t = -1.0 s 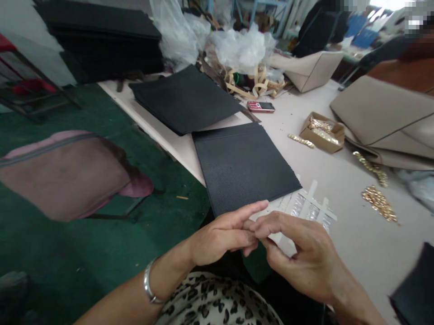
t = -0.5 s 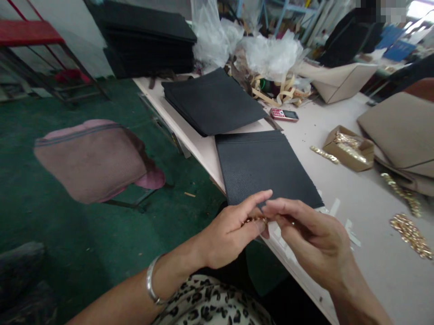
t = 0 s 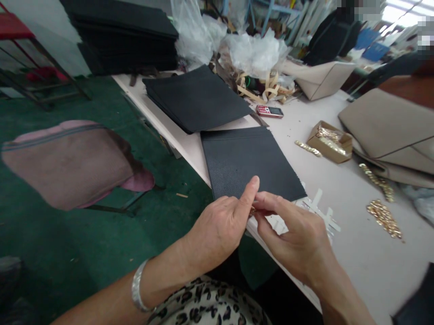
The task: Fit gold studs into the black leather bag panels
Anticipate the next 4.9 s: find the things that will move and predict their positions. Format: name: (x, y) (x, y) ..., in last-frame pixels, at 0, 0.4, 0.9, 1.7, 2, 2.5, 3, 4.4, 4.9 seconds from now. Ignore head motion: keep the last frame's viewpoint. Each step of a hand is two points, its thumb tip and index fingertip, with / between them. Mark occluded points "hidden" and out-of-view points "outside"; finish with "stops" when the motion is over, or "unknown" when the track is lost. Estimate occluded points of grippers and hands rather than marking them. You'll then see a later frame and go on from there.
black leather panel: (250, 164) (250, 164) (250, 164) (250, 164) (249, 174) (253, 180) (253, 180) (253, 202) (267, 220)
handful of gold studs: (252, 210) hidden hidden (194, 201) (197, 202) (227, 216) (227, 206) (199, 209) (212, 232)
gold stud: hidden hidden hidden (253, 171) (249, 178) (242, 206) hidden hidden (272, 209)
left hand: (246, 214)/(257, 181) (248, 217)/(264, 186) (245, 218)/(263, 187) (215, 192)/(215, 194) (214, 195)/(212, 196) (249, 214)/(250, 215) (246, 201)/(249, 205) (219, 204)/(215, 202) (238, 226)/(233, 217)
right hand: (263, 215)/(252, 200) (266, 221)/(251, 206) (261, 220)/(252, 219) (252, 170)/(250, 165) (254, 176)/(247, 176) (249, 203)/(243, 203) (256, 194)/(253, 192) (265, 197)/(257, 196) (274, 209)/(271, 210)

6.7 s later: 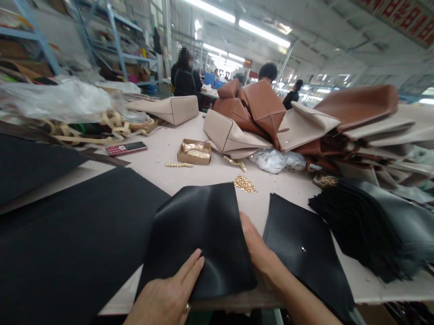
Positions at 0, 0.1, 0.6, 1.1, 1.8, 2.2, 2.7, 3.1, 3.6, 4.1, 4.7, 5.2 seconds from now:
black leather panel: (200, 242) (203, 244) (202, 246) (210, 242) (211, 240) (212, 241) (215, 242) (210, 241) (213, 237) (298, 237) stops
black leather panel: (75, 239) (75, 239) (75, 239) (75, 239) (75, 239) (75, 239) (75, 239) (75, 239) (75, 239) (75, 239) (75, 239) (103, 245)
handful of gold studs: (179, 313) (187, 311) (189, 308) (194, 310) hidden hidden hidden hidden (175, 300) (175, 300) outside outside
gold stud cap: hidden hidden hidden hidden (226, 236) (222, 250) (226, 252) (220, 254) (213, 246) (303, 244) stops
left hand: (168, 302)/(203, 259) (170, 303)/(204, 261) (170, 309)/(204, 263) (187, 305)/(207, 265) (191, 300)/(206, 268) (194, 297)/(206, 268) (193, 296)/(206, 270) (186, 298)/(206, 271) (188, 292)/(194, 294) (182, 306)/(189, 316) outside outside
right hand: (231, 222)/(223, 217) (243, 213)/(236, 206) (243, 191)/(242, 192) (243, 191)/(242, 189) (205, 246)/(210, 241) (206, 257)/(206, 260) (204, 254)/(207, 257) (206, 250)/(214, 240) (242, 226)/(239, 217) unknown

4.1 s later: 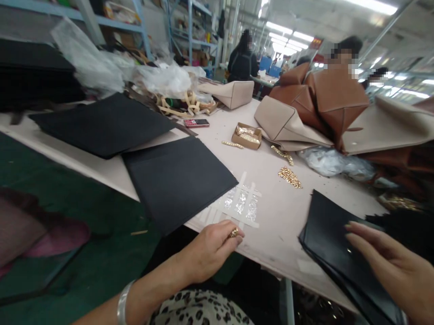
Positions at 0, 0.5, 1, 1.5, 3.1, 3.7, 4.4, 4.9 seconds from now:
black leather panel: (178, 179) (178, 179) (176, 182) (175, 214) (239, 205) (236, 208) (237, 207) (233, 207)
handful of gold studs: (235, 233) (205, 239) (116, 232) (139, 252) (229, 235) (226, 241) hidden hidden
gold stud cap: hidden hidden hidden hidden hidden hidden (245, 211) (237, 216)
left hand: (240, 238)/(243, 247) (213, 251)/(217, 259) (137, 217)/(144, 220) (159, 240)/(173, 225) (221, 235)/(240, 214) (220, 238)/(240, 219) (237, 250)/(240, 222) (239, 250)/(240, 223)

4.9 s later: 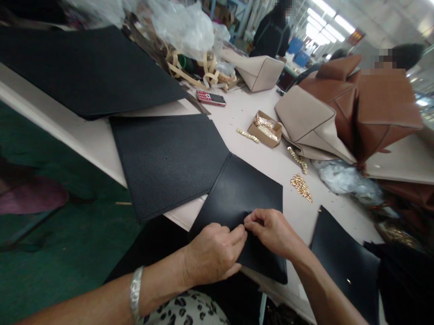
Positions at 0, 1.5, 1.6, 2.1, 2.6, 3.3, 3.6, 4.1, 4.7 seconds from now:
black leather panel: (243, 215) (366, 274) (386, 286) (360, 285) stops
handful of gold studs: hidden hidden (237, 256) (246, 263) (220, 236) (226, 241) (222, 246) (180, 231) (121, 210)
gold stud cap: (244, 225) (324, 257) (354, 277) (360, 296) stops
right hand: (249, 224)/(246, 229) (405, 273)/(390, 246) outside/(429, 275) (304, 281)/(297, 267) (279, 226)/(271, 218) (234, 249)/(226, 240) (227, 253)/(220, 248) (220, 247)/(207, 246) (146, 191)/(139, 194)

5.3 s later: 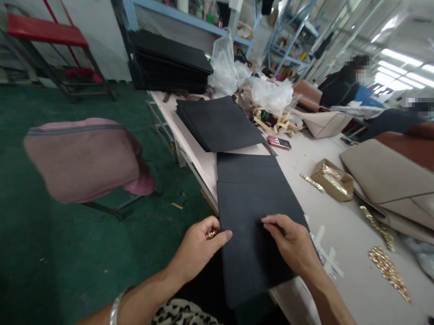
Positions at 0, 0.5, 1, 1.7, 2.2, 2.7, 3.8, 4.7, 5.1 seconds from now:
black leather panel: (261, 235) (259, 251) (265, 243) (261, 243) (255, 220) (322, 275) (322, 281) (319, 279) (320, 283)
handful of gold studs: (212, 234) (224, 280) (213, 250) hidden hidden outside outside hidden hidden
left hand: (232, 231)/(220, 238) (252, 277)/(255, 271) (245, 248)/(246, 233) (242, 229)/(232, 243) unknown
right hand: (268, 225)/(262, 224) (268, 239)/(265, 239) (257, 233)/(254, 234) (254, 231)/(253, 233) (284, 238)/(291, 233) (381, 299)/(367, 286) (394, 309)/(384, 301) (331, 294)/(329, 287) (330, 296)/(330, 293)

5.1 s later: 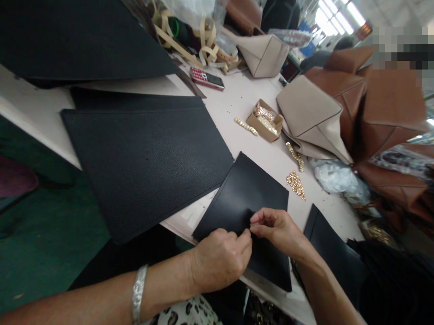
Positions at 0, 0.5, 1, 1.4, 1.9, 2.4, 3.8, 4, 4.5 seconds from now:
black leather panel: (250, 217) (250, 219) (250, 219) (244, 207) (242, 207) (338, 279) hidden hidden hidden
black leather panel: (149, 167) (149, 167) (149, 167) (149, 167) (149, 167) (149, 167) (149, 167) (158, 170) (156, 207)
handful of gold studs: hidden hidden hidden hidden (239, 262) (246, 260) (41, 208) (26, 212) (43, 244)
gold stud cap: (250, 228) (253, 229) (252, 230) (247, 224) (241, 216) (341, 279) hidden hidden hidden
left hand: (246, 256)/(252, 243) (247, 257)/(252, 244) (246, 257)/(252, 245) (240, 253)/(251, 242) (249, 251)/(260, 249) (255, 268)/(258, 272) (69, 197)/(89, 187) (68, 192)/(79, 191) (91, 226)/(74, 236)
right hand: (250, 228)/(251, 225) (252, 227)/(256, 227) (250, 225)/(254, 221) (248, 225)/(250, 217) (289, 226)/(287, 214) (395, 288)/(395, 284) (154, 170)/(157, 173) (164, 152)/(161, 153) (177, 204)/(175, 206)

